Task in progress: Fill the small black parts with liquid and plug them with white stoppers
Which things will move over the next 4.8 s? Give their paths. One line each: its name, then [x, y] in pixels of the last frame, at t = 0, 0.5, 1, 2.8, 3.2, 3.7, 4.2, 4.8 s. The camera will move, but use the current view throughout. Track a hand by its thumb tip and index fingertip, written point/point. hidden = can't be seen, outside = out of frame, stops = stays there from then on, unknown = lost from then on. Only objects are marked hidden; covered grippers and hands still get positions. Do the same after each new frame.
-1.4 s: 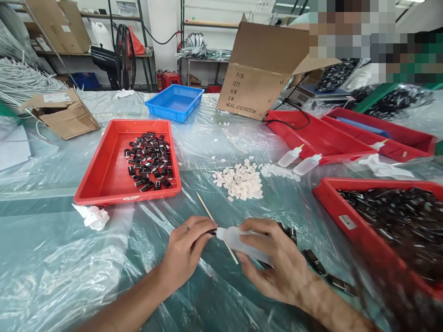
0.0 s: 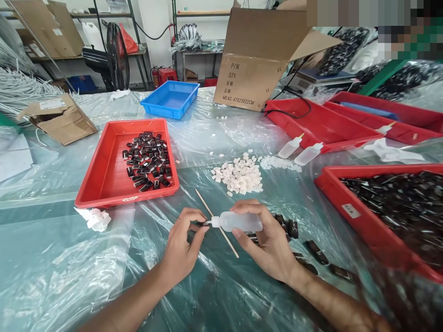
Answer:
translucent squeeze bottle: [238, 222] [236, 230] [239, 231] [227, 202] stops
small black plastic part: [198, 224] [200, 224] [203, 228] [202, 220] [201, 222] [209, 231] [211, 234] [207, 239]
left hand: [203, 225]/[205, 223] [204, 225]/[208, 225] [205, 227]/[211, 229] [204, 223]/[203, 219] [204, 223]/[204, 219] [213, 235]/[217, 231] [215, 236]/[219, 233] [214, 238]/[215, 242]
right hand: [232, 228]/[234, 216] [234, 239]/[229, 228] [237, 239]/[233, 226] unknown

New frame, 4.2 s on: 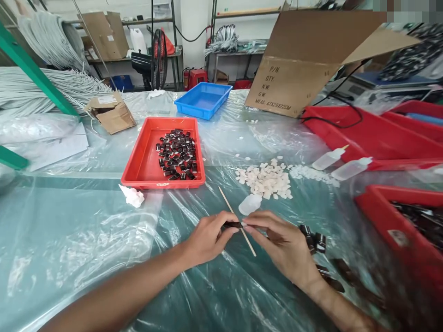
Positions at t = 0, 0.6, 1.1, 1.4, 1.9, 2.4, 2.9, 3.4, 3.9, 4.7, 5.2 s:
small black plastic part: [233, 225] [229, 228] [218, 223] [220, 227] [220, 223] [218, 223] [222, 222] [223, 224] [224, 223] [227, 227] [229, 238]
small translucent cap: hidden hidden hidden hidden hidden [291, 182] [274, 198] [256, 215] [239, 231] [239, 229] [238, 239]
left hand: [237, 227]/[240, 226] [236, 228]/[236, 233] [229, 222]/[229, 221] [231, 229]/[232, 221] [231, 224]/[230, 220] [230, 220]/[230, 218] [227, 222]/[227, 225] [228, 224]/[227, 227] [232, 223]/[228, 225] [235, 231]/[230, 226] [233, 244]/[232, 238]
right hand: [246, 229]/[242, 225] [242, 233]/[233, 229] [311, 180]/[304, 177] [313, 180]/[310, 172] [312, 173]/[307, 174] [294, 183]/[294, 185] [243, 231]/[247, 232] [236, 239]/[243, 237] [239, 235]/[242, 234] [240, 235]/[240, 233] [237, 242]/[238, 242]

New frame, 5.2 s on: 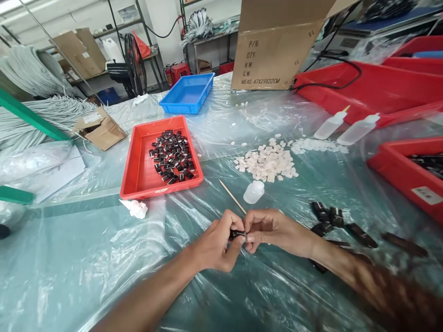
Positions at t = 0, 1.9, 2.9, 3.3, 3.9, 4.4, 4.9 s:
translucent squeeze bottle: [254, 192] [254, 192] [254, 192] [254, 192] [255, 218] [260, 228] [263, 232]
small black plastic part: hidden hidden [259, 238] [234, 230] [220, 221] [220, 222] [223, 225]
left hand: [242, 239]/[240, 233] [207, 209]/[214, 217] [249, 248]/[243, 227] [235, 236]/[239, 232] [221, 226]/[225, 221] [220, 226]/[226, 225] [221, 227]/[228, 226]
right hand: [245, 238]/[247, 237] [274, 180]/[265, 173] [259, 245]/[265, 239] [265, 203]/[268, 198] [260, 230]/[247, 215] [267, 240]/[255, 230] [269, 241]/[257, 233]

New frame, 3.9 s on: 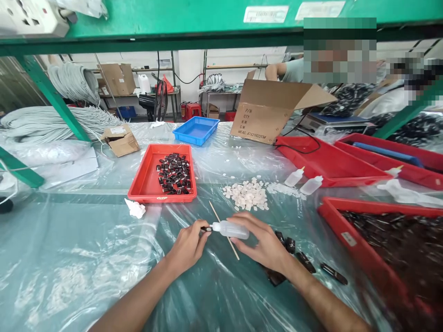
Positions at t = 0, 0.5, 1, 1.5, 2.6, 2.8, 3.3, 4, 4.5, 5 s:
translucent squeeze bottle: [231, 230] [232, 234] [234, 237] [235, 237] [231, 237] [230, 240] [232, 239] [236, 215] stops
small black plastic part: [206, 229] [205, 229] [207, 232] [208, 232] [204, 229] [203, 230] [205, 233] [206, 236] [210, 237] [210, 242]
left hand: [206, 232]/[209, 230] [205, 232]/[210, 232] [205, 234]/[211, 234] [208, 236]/[211, 234] [205, 232]/[207, 230] [205, 232]/[207, 230] [204, 235]/[207, 234] [208, 237]/[208, 236] [210, 238]/[214, 237] [213, 242]/[215, 240]
right hand: [233, 237]/[225, 224] [236, 243]/[227, 228] [237, 243]/[228, 230] [237, 245]/[227, 230] [233, 243]/[227, 230] [232, 248]/[224, 234] [234, 245]/[227, 232] [234, 220]/[237, 211] [258, 206]/[256, 206] [255, 209]/[251, 208]

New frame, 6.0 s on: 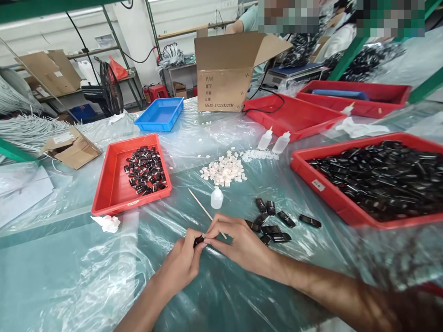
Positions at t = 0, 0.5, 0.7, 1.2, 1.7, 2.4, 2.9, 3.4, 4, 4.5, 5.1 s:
small black plastic part: [199, 241] [202, 241] [202, 241] [200, 243] [194, 240] [194, 245] [195, 242] [194, 240] [191, 238] [194, 244] [200, 250]
small translucent cap: hidden hidden hidden hidden hidden hidden hidden hidden [197, 238] [201, 244] [204, 251]
left hand: [199, 243]/[202, 242] [199, 245]/[202, 247] [199, 245]/[203, 246] [202, 247]/[202, 246] [201, 239]/[199, 243] [198, 242]/[198, 244] [199, 240]/[201, 239] [199, 239]/[198, 241] [194, 241]/[194, 241] [198, 245]/[197, 248] [199, 252]/[202, 255]
right hand: [206, 239]/[209, 247] [206, 240]/[210, 245] [207, 239]/[211, 247] [203, 247]/[208, 242] [212, 226]/[211, 225] [247, 159]/[252, 155] unknown

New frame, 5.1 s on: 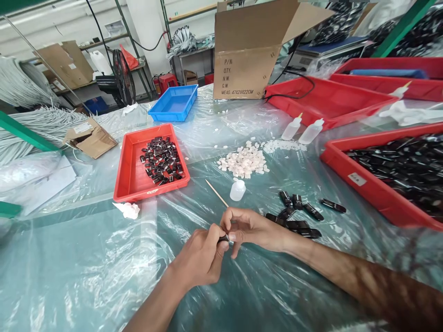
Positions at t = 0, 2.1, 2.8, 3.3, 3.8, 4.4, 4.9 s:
translucent squeeze bottle: [237, 190] [237, 190] [237, 190] [235, 191] [233, 212] [237, 219] [238, 221]
small black plastic part: hidden hidden [226, 234] [213, 222] [203, 217] [208, 217] [210, 217]
left hand: [222, 241]/[224, 243] [186, 208]/[191, 205] [226, 237]/[232, 232] [213, 227]/[220, 221] [205, 219]/[208, 216] [206, 220]/[213, 216] [205, 220]/[213, 216]
right hand: [229, 238]/[230, 233] [266, 179]/[281, 181] [232, 234]/[232, 237] [236, 197]/[234, 187] [233, 221]/[227, 207] [239, 225]/[230, 214] [241, 227]/[229, 215]

